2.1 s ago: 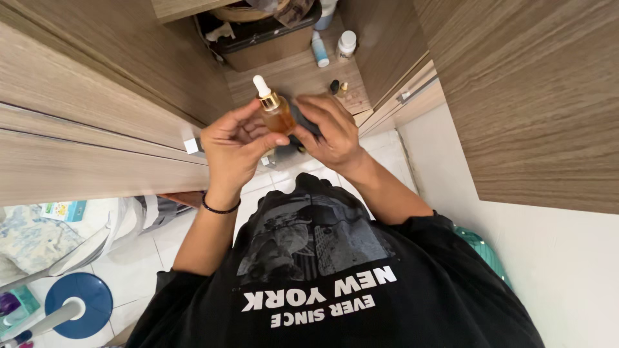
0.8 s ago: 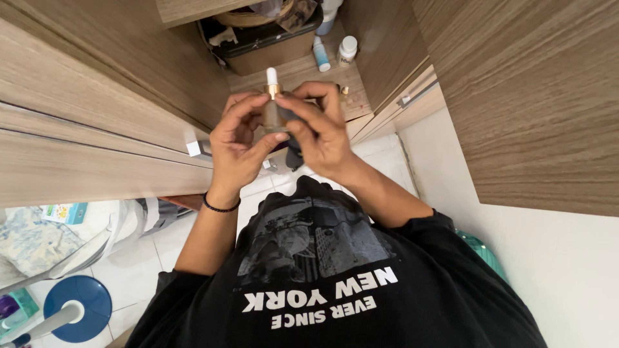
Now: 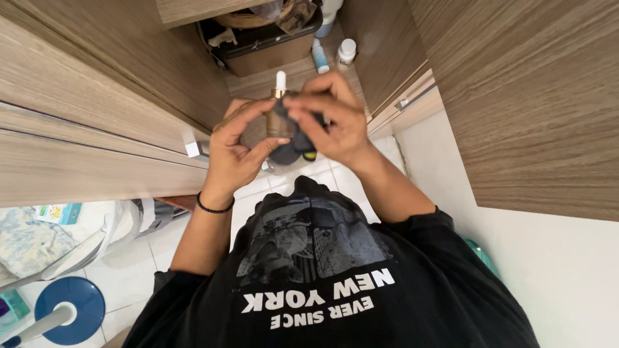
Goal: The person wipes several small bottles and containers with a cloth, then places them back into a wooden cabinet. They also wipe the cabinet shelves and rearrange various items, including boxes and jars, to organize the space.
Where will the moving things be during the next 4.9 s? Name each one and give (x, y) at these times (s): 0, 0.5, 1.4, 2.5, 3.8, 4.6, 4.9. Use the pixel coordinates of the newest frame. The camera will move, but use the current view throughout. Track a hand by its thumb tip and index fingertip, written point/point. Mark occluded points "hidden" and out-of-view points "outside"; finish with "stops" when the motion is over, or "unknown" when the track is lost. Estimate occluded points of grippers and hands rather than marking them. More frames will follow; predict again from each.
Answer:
amber dropper bottle: (278, 114) (276, 107) (289, 92) (254, 136) (254, 143) (254, 175) (245, 161)
gray and yellow cloth: (297, 133) (293, 128) (314, 120) (281, 195) (282, 198) (279, 191) (275, 189)
left hand: (287, 142)/(273, 104) (285, 136)/(263, 92) (295, 122)/(275, 85) (257, 165)/(233, 124) (265, 180)/(239, 132) (260, 189)/(254, 156) (252, 174)/(241, 145)
right hand: (289, 115)/(287, 100) (294, 97)/(292, 84) (306, 108)/(310, 95) (265, 193)/(265, 183) (270, 177)/(271, 165) (270, 140)/(281, 134) (260, 132)/(267, 109)

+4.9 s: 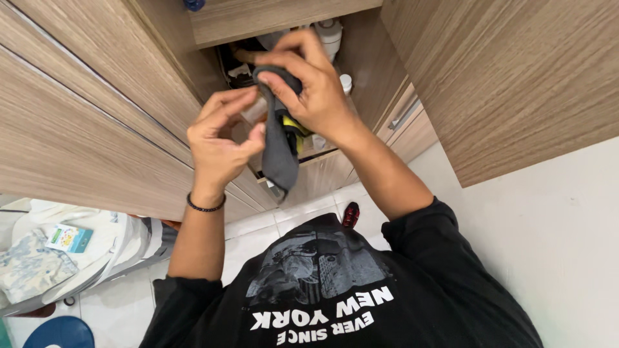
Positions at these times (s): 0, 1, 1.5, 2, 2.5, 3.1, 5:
amber dropper bottle: (255, 111) (258, 133) (249, 102) (262, 121) (264, 109) (267, 96) hidden
gray and yellow cloth: (280, 135) (278, 157) (307, 105) (278, 129) (301, 155) (288, 104) (308, 93)
left hand: (260, 125)/(252, 94) (272, 140)/(268, 115) (251, 120)/(237, 91) (261, 122)/(255, 98) (262, 143)/(271, 125) (259, 110)/(253, 93) outside
right hand: (267, 83)/(274, 63) (278, 97)/(279, 101) (332, 82)/(323, 64) (275, 116)/(287, 96) (285, 97)/(277, 101) (296, 89)/(306, 75) (309, 83)/(316, 68)

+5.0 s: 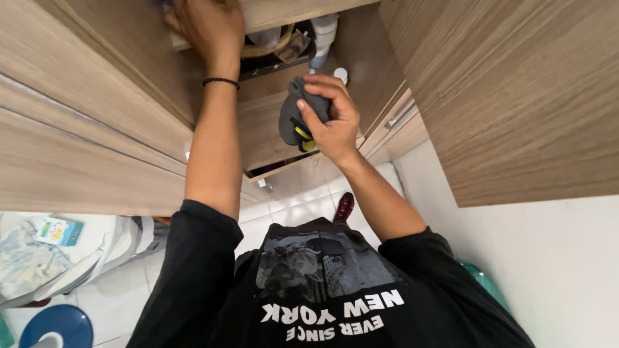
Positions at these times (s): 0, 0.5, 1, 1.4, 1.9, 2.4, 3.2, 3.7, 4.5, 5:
gray and yellow cloth: (300, 114) (310, 112) (350, 128) (382, 148) (386, 150) (385, 143) (372, 143) (321, 142) (306, 164) (301, 170)
white and light blue bottle: hidden (314, 77) (314, 77) (314, 77) (314, 77) (314, 77) (307, 90) (292, 133) (269, 178) (264, 182)
small clear plastic container: (311, 202) (311, 202) (311, 202) (311, 202) (265, 113) (253, 117) stops
right hand: (301, 102)/(308, 88) (314, 104)/(322, 91) (368, 122)/(378, 114) (399, 141)/(409, 134) (400, 143)/(410, 138) (400, 139)/(410, 134) (387, 139)/(404, 129) (324, 138)/(341, 125) (300, 161)/(322, 154) (291, 166)/(312, 155)

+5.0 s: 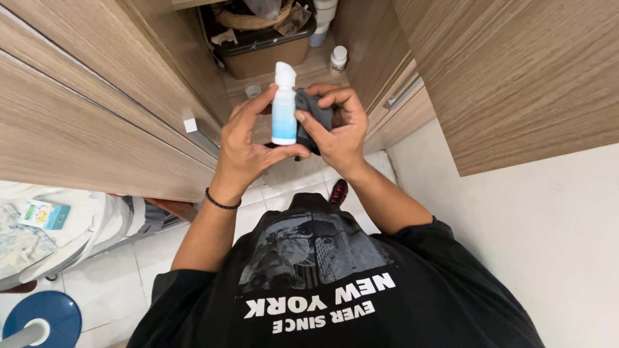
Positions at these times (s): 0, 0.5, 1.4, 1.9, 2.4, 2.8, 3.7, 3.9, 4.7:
gray and yellow cloth: (311, 118) (312, 119) (296, 158) (285, 144) (289, 152) (285, 138) (302, 131) (300, 139) (304, 117)
white and light blue bottle: (284, 104) (285, 105) (275, 113) (270, 108) (300, 103) (286, 110) (291, 112) (291, 109) (283, 119)
left hand: (307, 159)/(272, 88) (296, 147)/(272, 88) (280, 152)/(263, 96) (278, 146)/(260, 95) (280, 154)/(271, 105) (269, 135)/(265, 104) (277, 134)/(279, 108) (271, 131)/(264, 100) (274, 137)/(272, 109)
right hand: (301, 115)/(323, 102) (304, 112)/(313, 92) (312, 158)/(289, 134) (291, 146)/(284, 119) (295, 120)/(314, 59) (301, 121)/(305, 78) (314, 95)/(333, 76) (313, 102)/(331, 64) (315, 114)/(312, 73)

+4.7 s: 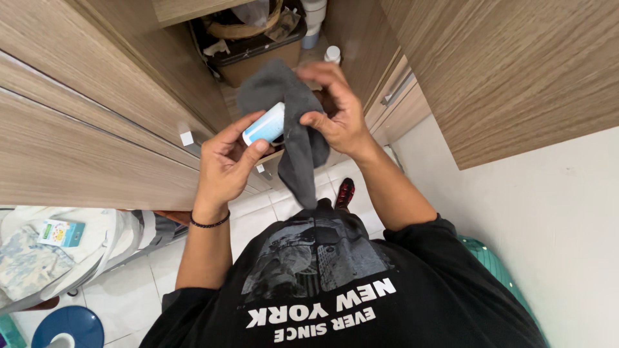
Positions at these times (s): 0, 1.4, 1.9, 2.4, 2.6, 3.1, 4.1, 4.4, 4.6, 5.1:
gray and yellow cloth: (293, 121) (300, 118) (304, 126) (303, 132) (296, 118) (288, 96) (305, 116) (318, 102) (284, 107) (292, 110)
white and light blue bottle: (267, 125) (266, 111) (266, 114) (263, 116) (268, 120) (265, 115) (273, 118) (255, 98) (264, 91) (265, 90)
left hand: (266, 142)/(263, 114) (262, 133)/(259, 107) (257, 129)/(258, 114) (258, 134)/(257, 111) (260, 133)/(266, 118) (262, 134)/(248, 101) (270, 137)/(258, 111) (252, 122)/(241, 106) (265, 121)/(258, 105) (262, 119)/(266, 106)
right hand: (303, 118)/(299, 76) (306, 86)/(300, 81) (307, 109)/(299, 84) (302, 111)/(297, 90) (296, 111)/(296, 94) (301, 116)/(302, 99) (326, 83)/(323, 72) (345, 86)/(343, 65) (293, 115)/(291, 94) (285, 123)/(291, 103)

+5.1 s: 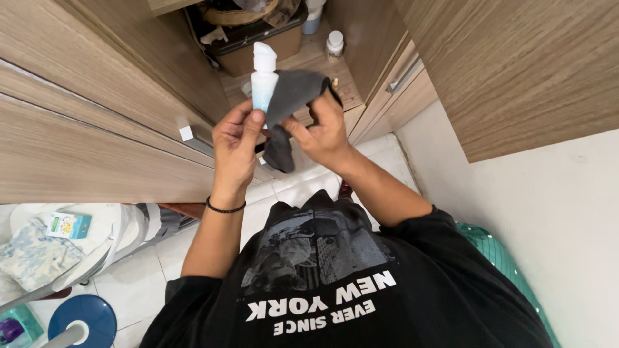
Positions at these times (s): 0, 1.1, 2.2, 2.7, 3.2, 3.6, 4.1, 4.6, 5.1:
gray and yellow cloth: (290, 104) (293, 109) (272, 80) (292, 159) (289, 96) (295, 116) (260, 77) (270, 82) (286, 143)
white and light blue bottle: (263, 83) (255, 107) (245, 105) (273, 127) (255, 101) (270, 90) (256, 117) (251, 103) (263, 118)
left hand: (260, 114)/(265, 100) (241, 108)/(245, 93) (259, 112)/(249, 92) (279, 134)/(271, 111) (261, 114)/(249, 91) (271, 108)/(259, 89) (263, 118)/(257, 98) (261, 112)/(251, 91) (275, 128)/(264, 104)
right hand: (283, 117)/(289, 96) (292, 96)/(291, 88) (268, 123)/(266, 91) (294, 97)/(278, 106) (285, 116)/(285, 86) (293, 90)/(299, 58) (279, 120)/(267, 84) (271, 119)/(276, 77) (278, 132)/(270, 93)

